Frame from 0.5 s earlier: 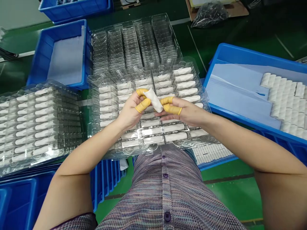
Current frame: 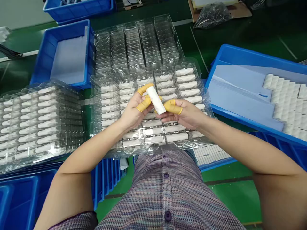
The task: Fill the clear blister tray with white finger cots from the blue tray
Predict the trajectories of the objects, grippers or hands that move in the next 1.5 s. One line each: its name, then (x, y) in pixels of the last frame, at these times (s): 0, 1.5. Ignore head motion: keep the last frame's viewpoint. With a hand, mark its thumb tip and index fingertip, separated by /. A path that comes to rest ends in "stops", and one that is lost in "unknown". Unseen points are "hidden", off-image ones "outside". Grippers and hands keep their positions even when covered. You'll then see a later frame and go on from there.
white finger cot: (156, 100) (172, 105)
left hand: (154, 98)/(154, 87) (160, 116)/(165, 101)
right hand: (159, 107)/(162, 110) (178, 107)/(173, 102)

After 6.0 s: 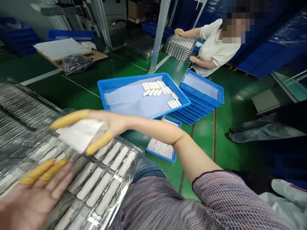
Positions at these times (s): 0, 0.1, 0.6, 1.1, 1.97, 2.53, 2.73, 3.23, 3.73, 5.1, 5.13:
bunch of white finger cots: (82, 134) (68, 146) outside outside outside outside (16, 214) outside outside outside outside
white finger cot: hidden hidden hidden hidden hidden hidden hidden (19, 223) (72, 209) (39, 162) (48, 160)

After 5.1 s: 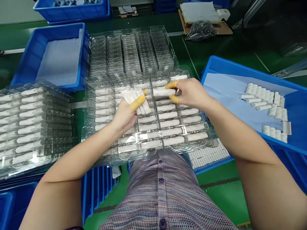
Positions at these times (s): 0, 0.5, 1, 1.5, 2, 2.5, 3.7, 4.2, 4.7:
white finger cot: (164, 93) hidden hidden hidden (165, 101) stops
white finger cot: hidden (147, 99) (145, 98) (147, 98) (164, 92) stops
white finger cot: hidden hidden hidden hidden hidden (135, 99) (143, 95) (144, 97) (145, 97)
left hand: (147, 95)/(144, 93) (145, 95)/(141, 94) (150, 98)/(145, 92) (142, 91)/(142, 90) (140, 85)/(138, 91) (142, 90)/(138, 91) (141, 93)/(139, 92) (143, 93)/(140, 92) (145, 94)/(140, 91)
right hand: (171, 97)/(164, 91) (158, 103)/(154, 100) (147, 113)/(153, 108) (150, 101)/(154, 101) (170, 94)/(168, 88) (170, 96)/(167, 90) (163, 90)/(160, 89) (165, 91)/(161, 90) (161, 85)/(159, 88)

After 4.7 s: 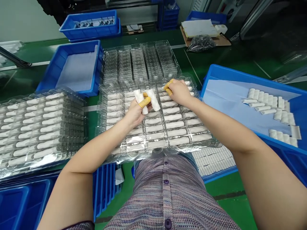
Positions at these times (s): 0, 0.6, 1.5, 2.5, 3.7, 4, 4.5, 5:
bunch of white finger cots: (146, 100) (137, 94) (137, 98) (133, 92) (144, 92) (146, 93) (148, 93) (144, 92)
white finger cot: (153, 100) (147, 96) (168, 89) hidden (166, 93) hidden hidden hidden
white finger cot: hidden hidden hidden (144, 93) (164, 86) (162, 84) stops
left hand: (153, 97)/(148, 95) (148, 95)/(144, 88) (141, 86)/(141, 92) (142, 86)/(142, 84) (143, 89)/(140, 90) (145, 88)/(142, 87) (146, 89)/(145, 85) (143, 88)/(142, 83)
right hand: (166, 90)/(164, 92) (149, 103)/(155, 101) (174, 90)/(170, 87) (146, 102)/(153, 101) (164, 87)/(163, 87) (148, 96)/(152, 97) (150, 98)/(153, 98) (148, 100)/(153, 98)

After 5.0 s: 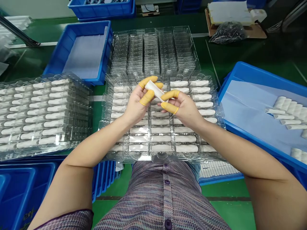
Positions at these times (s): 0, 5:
right hand: (160, 101)/(166, 98) (265, 136)/(275, 129)

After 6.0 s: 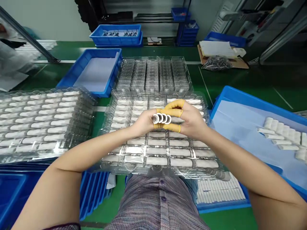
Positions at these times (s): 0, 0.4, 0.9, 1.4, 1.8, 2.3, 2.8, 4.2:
bunch of white finger cots: (162, 119) (155, 119) (165, 113) (165, 119) (159, 119) (144, 108) (141, 106) (151, 106)
left hand: (170, 129)/(167, 119) (163, 123)/(161, 118) (165, 134)/(161, 100) (156, 114)/(162, 103) (168, 126)/(165, 117) (161, 111)/(152, 109) (154, 108)/(147, 106) (159, 106)/(157, 101)
right hand: (163, 127)/(157, 111) (153, 124)/(148, 112) (160, 102)/(163, 107) unknown

